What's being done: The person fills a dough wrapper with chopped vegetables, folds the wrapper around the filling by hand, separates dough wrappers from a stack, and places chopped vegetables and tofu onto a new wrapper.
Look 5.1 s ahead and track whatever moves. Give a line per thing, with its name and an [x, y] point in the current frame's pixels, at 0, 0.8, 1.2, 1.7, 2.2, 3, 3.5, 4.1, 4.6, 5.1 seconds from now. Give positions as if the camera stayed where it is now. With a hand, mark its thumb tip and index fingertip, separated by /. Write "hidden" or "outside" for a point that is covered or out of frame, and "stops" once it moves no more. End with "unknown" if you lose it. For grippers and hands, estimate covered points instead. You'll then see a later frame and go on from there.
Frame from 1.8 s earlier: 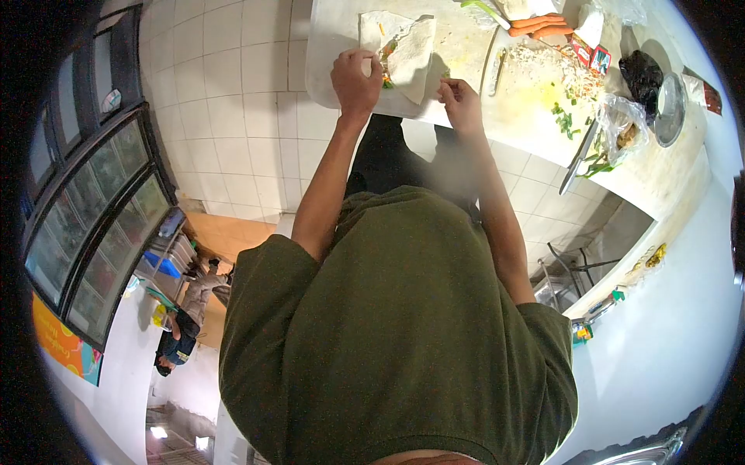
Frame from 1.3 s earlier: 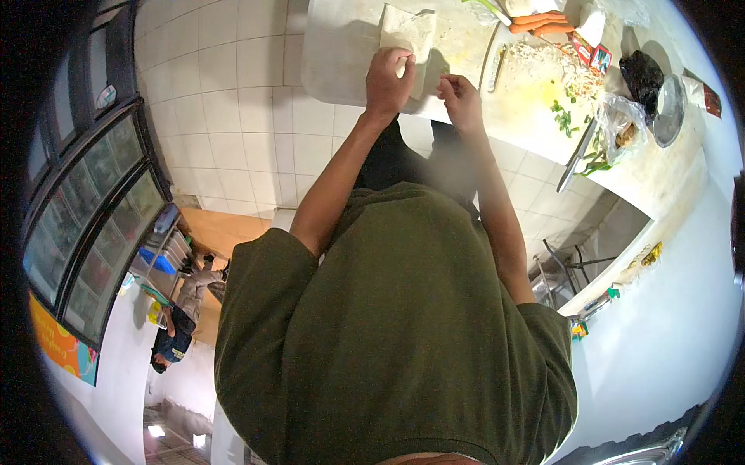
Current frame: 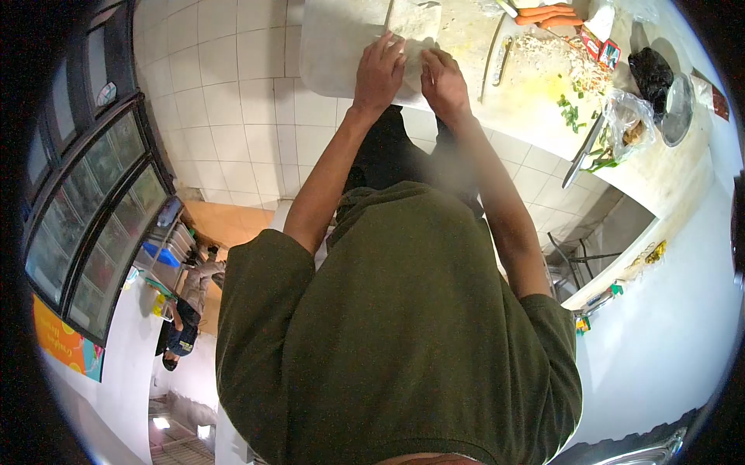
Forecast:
vegetable-filled dough wrapper: [412, 41] [407, 45] [403, 47] [402, 58] [403, 57] [406, 53] [407, 53] [408, 49] stops
left hand: [406, 58]/[401, 43] [400, 21]/[389, 13] [409, 28]/[406, 17] [392, 42]/[407, 27] [375, 57]/[400, 42] [372, 71]/[390, 65] [385, 62]/[391, 53] [385, 53]/[391, 43] [380, 52]/[383, 44] [387, 49]/[383, 42]
right hand: [425, 66]/[425, 52] [420, 31]/[425, 22] [424, 28]/[422, 13] [420, 50]/[413, 34] [429, 66]/[411, 45] [430, 70]/[417, 58] [423, 70]/[419, 59] [422, 64]/[423, 51] [422, 80]/[412, 53] [419, 64]/[417, 50]

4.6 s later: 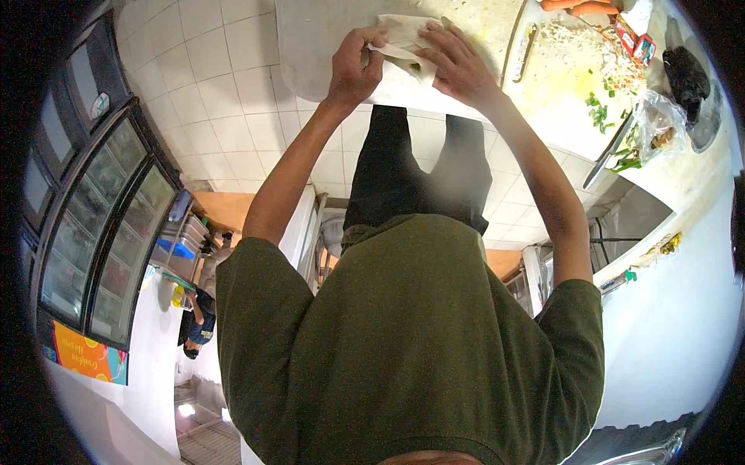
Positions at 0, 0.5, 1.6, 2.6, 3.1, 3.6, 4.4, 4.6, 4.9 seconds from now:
left hand: [375, 49]/[378, 39] [383, 44]/[378, 36] [386, 46]/[364, 22] [402, 46]/[392, 28] [386, 63]/[386, 53] [389, 68]/[385, 55] [389, 58]/[385, 48] [389, 46]/[377, 35] [393, 41]/[376, 26]
right hand: [430, 78]/[416, 48] [424, 60]/[421, 44] [416, 56]/[422, 44] [425, 40]/[422, 28] [423, 42]/[421, 30] [423, 41]/[420, 30] [421, 41]/[420, 31] [423, 45]/[422, 32] [411, 53]/[420, 30]

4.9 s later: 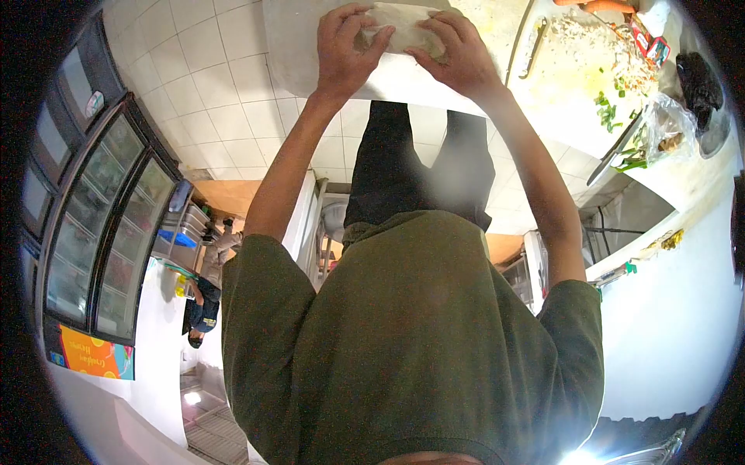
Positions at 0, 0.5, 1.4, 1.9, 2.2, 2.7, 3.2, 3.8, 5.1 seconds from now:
vegetable-filled dough wrapper: [402, 29] [399, 22] [411, 19] [425, 17] [426, 9] [424, 14] [429, 80] [444, 54] outside
left hand: [392, 34]/[373, 19] [405, 73]/[415, 41] [404, 46]/[424, 19] [403, 23]/[429, 5] [411, 22]/[426, 2] [417, 6]/[424, 1] [428, 66]/[439, 63] [431, 84]/[424, 53] outside
right hand: [411, 48]/[420, 23] [426, 33]/outside [469, 29]/[469, 1] [494, 15]/outside [508, 16]/outside [509, 16]/outside [433, 40]/[412, 22] [462, 29]/[465, 4] outside

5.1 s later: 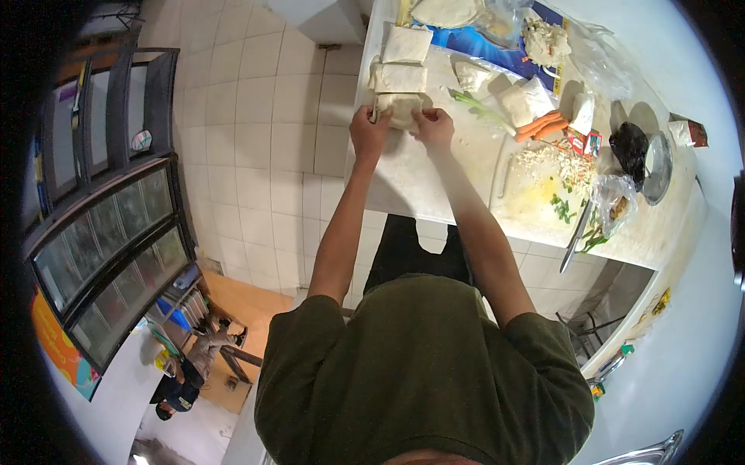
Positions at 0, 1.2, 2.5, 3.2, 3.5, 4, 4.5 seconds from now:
stack of dough wrappers: [445, 10] [445, 10] outside [479, 2] outside [560, 208] [572, 316]
left hand: [390, 111]/[378, 113] [519, 180]/[508, 176] [449, 2]/outside outside outside [575, 203]/[574, 186] [565, 336]/[580, 326]
right hand: [413, 110]/[421, 115] [552, 284]/[550, 277] [541, 333]/[537, 334] [543, 306]/[537, 305] [529, 316]/[524, 315] [576, 224]/[552, 198] [598, 329]/[587, 299]

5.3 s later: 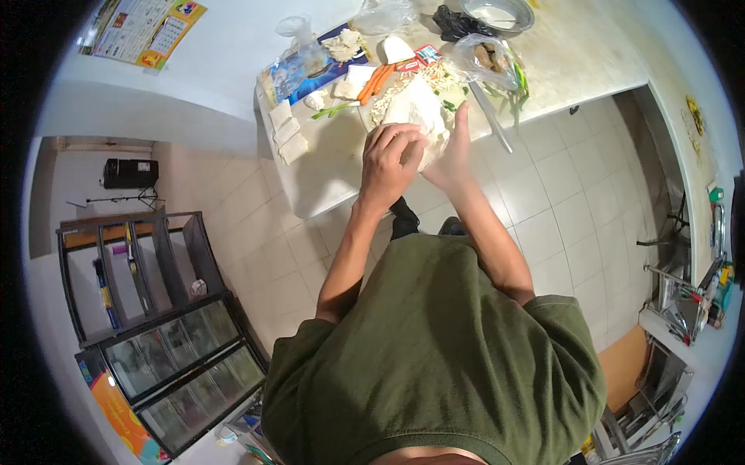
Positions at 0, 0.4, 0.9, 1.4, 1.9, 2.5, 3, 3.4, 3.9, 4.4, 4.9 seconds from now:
stack of dough wrappers: [417, 120] [398, 128] [410, 130] [404, 140] [388, 138] [474, 145] [496, 160] [516, 173] [381, 122] [388, 157] [423, 188]
single round dough wrapper: hidden hidden [356, 125] [362, 122] [316, 95] [334, 157] [341, 170] stops
left hand: [421, 143]/[418, 137] [348, 107]/[356, 107] [355, 113]/[357, 108] [361, 108]/[364, 104] [321, 84]/[326, 80] [318, 163]/[319, 158] [339, 170]/[328, 162] [357, 159]/[331, 151] [341, 134]/[367, 103] [323, 152]/[368, 129] [401, 173]/[405, 166]
right hand: [471, 103]/[415, 97] [434, 105]/[401, 106] [418, 116]/[402, 118] [407, 110]/[388, 114] [404, 110]/[383, 113] [482, 118]/[459, 115] [515, 138]/[490, 132] [543, 156]/[518, 148] [348, 172]/[364, 109] [386, 154]/[400, 137] [417, 172]/[410, 166]

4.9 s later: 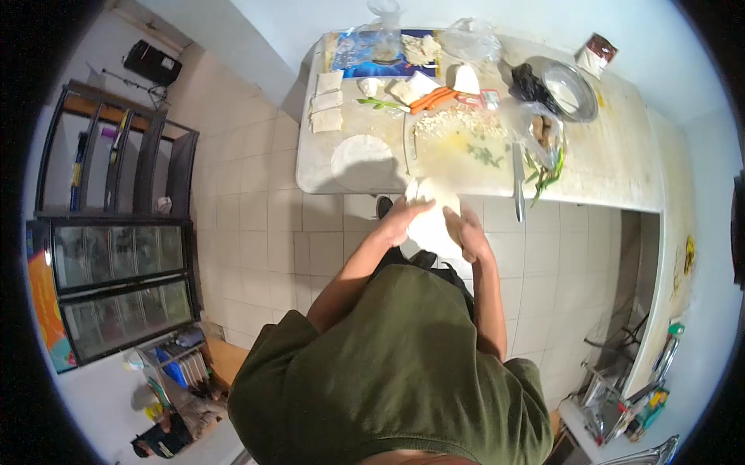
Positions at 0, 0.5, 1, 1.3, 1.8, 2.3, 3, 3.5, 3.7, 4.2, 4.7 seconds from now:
stack of dough wrappers: [434, 217] [396, 224] [361, 29] [348, 40] stops
left hand: [434, 200]/[436, 195] [385, 216]/[389, 204] [333, 17]/[334, 14] [346, 65]/[338, 65] [338, 95]/[328, 82] [344, 90]/[332, 79] [334, 124]/[329, 111] [331, 92]/[317, 82] [340, 80]/[309, 78] [340, 77]/[313, 72] [358, 175]/[355, 151]
right hand: [448, 207]/[442, 198] [436, 213]/[434, 214] [482, 172]/[482, 176] [475, 194]/[472, 200] [468, 201]/[469, 212] [462, 265]/[467, 273] [471, 234]/[477, 241] [462, 230]/[467, 237] [460, 243]/[465, 250] [445, 259]/[452, 265] [422, 176]/[427, 169]

